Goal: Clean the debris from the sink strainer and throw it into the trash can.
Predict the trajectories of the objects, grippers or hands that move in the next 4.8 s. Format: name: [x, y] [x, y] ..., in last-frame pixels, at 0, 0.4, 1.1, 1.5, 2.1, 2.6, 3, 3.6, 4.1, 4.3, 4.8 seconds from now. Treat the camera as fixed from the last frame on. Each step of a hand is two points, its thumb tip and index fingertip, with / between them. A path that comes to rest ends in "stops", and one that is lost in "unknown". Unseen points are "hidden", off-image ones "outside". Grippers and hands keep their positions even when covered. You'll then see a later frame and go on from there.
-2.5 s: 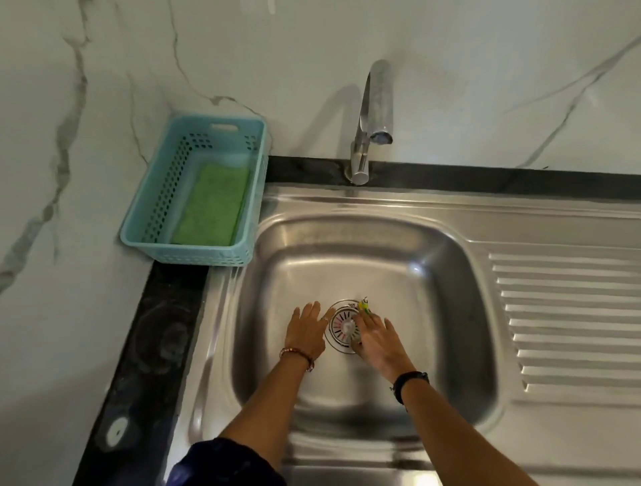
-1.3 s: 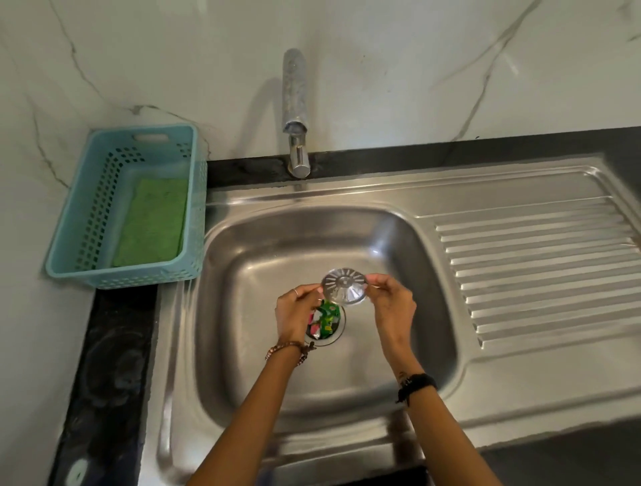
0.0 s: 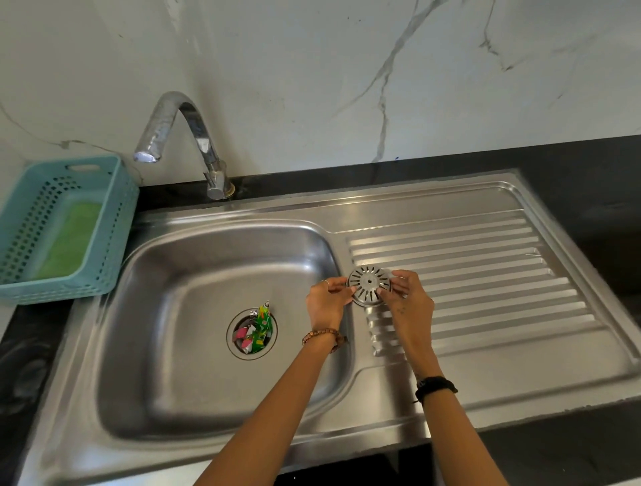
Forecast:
green and yellow wrapper: [262, 325] [262, 325] [258, 322] [264, 309] [166, 375] outside outside outside stops
small green and pink wrapper: hidden hidden hidden [234, 322] [75, 462] outside outside hidden hidden hidden hidden
left hand: [353, 289]/[346, 280] [292, 303]/[294, 304] [247, 337]/[246, 332] [234, 325]/[237, 326] [82, 456]/[85, 463] outside outside outside outside outside [198, 334]/[207, 332]
right hand: [382, 289]/[392, 274] [292, 291]/[291, 287] [257, 321]/[263, 319] [259, 304]/[262, 307] [156, 376]/[149, 385] outside outside outside outside outside [240, 312]/[240, 316]

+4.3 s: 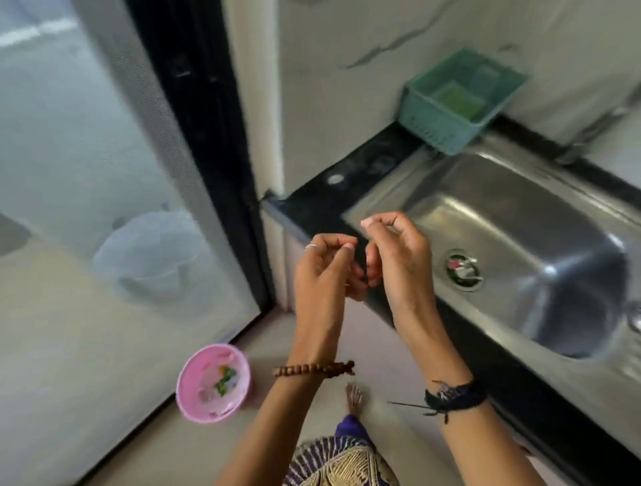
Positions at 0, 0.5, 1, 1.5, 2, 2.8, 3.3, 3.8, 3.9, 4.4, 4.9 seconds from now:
pink and silver foil wrapper: [462, 268] [462, 268] [465, 268] [488, 245] [426, 204] [197, 378] [214, 382] hidden hidden hidden hidden
left hand: [348, 244]/[359, 243] [477, 228]/[476, 234] [458, 258]/[453, 261] [474, 235]/[471, 240] [410, 208]/[417, 210] [188, 393]/[189, 396] [204, 382]/[208, 383] [262, 293]/[266, 294] [322, 274]/[331, 276] [484, 230]/[485, 235] [469, 264]/[465, 263]
right hand: [366, 220]/[360, 230] [510, 243]/[504, 246] [477, 268]/[472, 271] [496, 242]/[497, 247] [435, 201]/[442, 201] [198, 372]/[205, 373] [217, 369]/[215, 375] [266, 286]/[259, 292] [327, 267]/[323, 270] [502, 249]/[495, 249] [483, 272]/[476, 268]

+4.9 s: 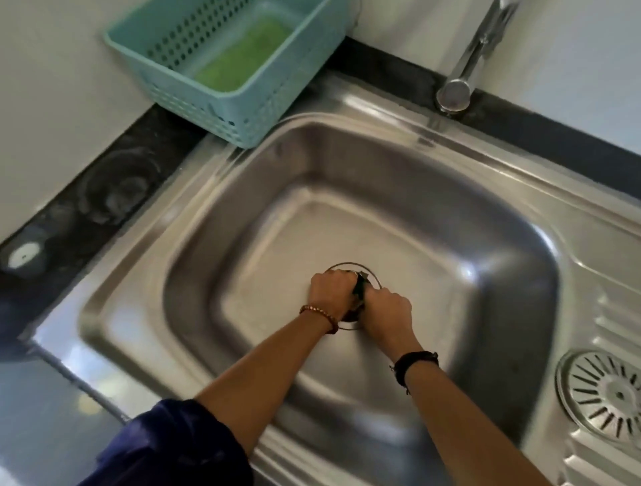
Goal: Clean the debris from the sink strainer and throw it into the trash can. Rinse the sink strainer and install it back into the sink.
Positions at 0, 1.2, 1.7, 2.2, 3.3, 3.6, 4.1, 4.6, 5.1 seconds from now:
small green wrapper scrap: [357, 298] [321, 289] [327, 280] outside [99, 482] hidden hidden hidden hidden
small silver foil scrap: [364, 278] [362, 286] [353, 268] outside [107, 468] hidden hidden hidden hidden
left hand: [352, 286]/[350, 282] [326, 289]/[320, 287] [327, 277]/[323, 277] outside outside/[94, 483] outside outside unknown
right hand: [370, 295]/[366, 286] [366, 288]/[374, 277] [351, 270]/[352, 274] outside [111, 466]/[107, 466] outside outside unknown

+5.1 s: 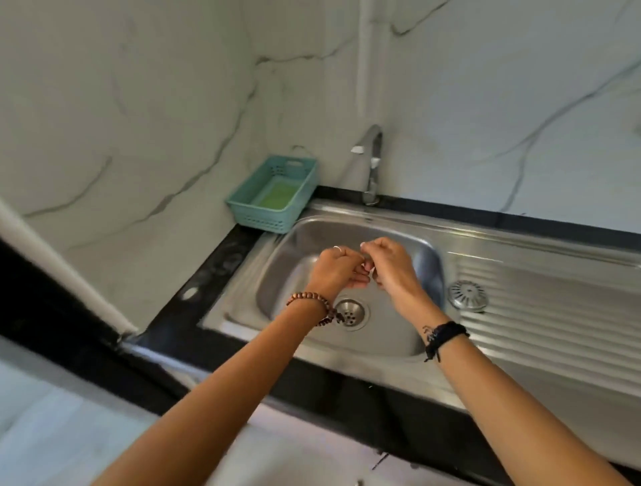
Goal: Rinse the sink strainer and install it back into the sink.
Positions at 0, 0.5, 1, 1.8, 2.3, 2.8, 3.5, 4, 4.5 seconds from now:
round metal sink strainer: [468, 296] [468, 296] [452, 293] [355, 221] [353, 242] [348, 240] [350, 249] [352, 251] [358, 250]
left hand: [361, 260]/[367, 263] [440, 290]/[447, 291] [442, 288]/[438, 290] [345, 217]/[346, 214] [345, 235]/[346, 236] [343, 239]/[346, 239] [343, 245]/[345, 251] [342, 250]/[344, 245] [348, 244]/[349, 242]
right hand: [363, 242]/[362, 251] [487, 293]/[490, 288] [464, 291]/[467, 289] [369, 181]/[372, 185] [362, 191]/[357, 179] [351, 240]/[350, 226] [355, 252]/[353, 248] [361, 251]/[363, 251] [368, 254]/[366, 249]

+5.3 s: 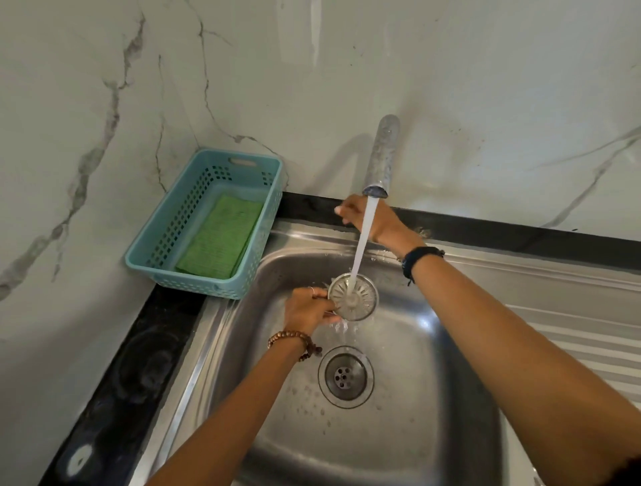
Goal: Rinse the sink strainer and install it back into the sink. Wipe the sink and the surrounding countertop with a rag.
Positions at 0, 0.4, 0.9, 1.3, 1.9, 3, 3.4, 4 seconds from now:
round metal sink strainer: [353, 297] [347, 303] [354, 339] [359, 338] [347, 363] [344, 372] [341, 378] [341, 378]
chrome faucet handle: [353, 212] [368, 213] stops
left hand: [335, 311]/[339, 303] [328, 314]/[330, 305] [333, 333]/[334, 332] [324, 327]/[324, 327] [326, 364]/[327, 364] [326, 363]/[329, 367] [304, 315]/[311, 315] [194, 244]/[198, 237]
right hand: [339, 206]/[345, 219] [376, 272]/[368, 274] [368, 336]/[365, 328] [379, 342]/[370, 324] [362, 366]/[370, 357] [360, 362]/[362, 361] [316, 312]/[316, 317] [221, 225]/[233, 212]

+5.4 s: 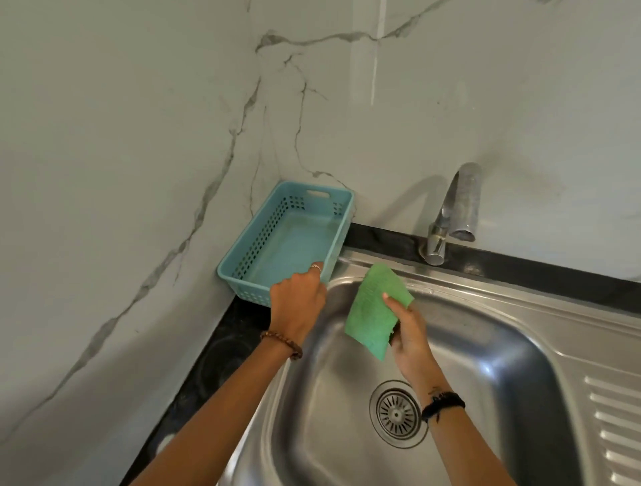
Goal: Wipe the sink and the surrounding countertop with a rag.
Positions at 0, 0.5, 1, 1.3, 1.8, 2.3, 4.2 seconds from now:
green rag: [377, 309] [367, 275] [344, 295] [376, 277] [411, 317] [410, 334] [454, 318]
left hand: [319, 277]/[316, 263] [323, 262]/[317, 246] [322, 269]/[317, 254] [323, 277]/[317, 260] [320, 285]/[314, 260] [410, 314]/[423, 312] [373, 293]/[371, 275]
right hand: [378, 297]/[382, 291] [346, 276]/[348, 242] [317, 309]/[301, 285] [363, 283]/[349, 254] [429, 319]/[422, 283] [412, 323]/[415, 293] [466, 299]/[492, 284]

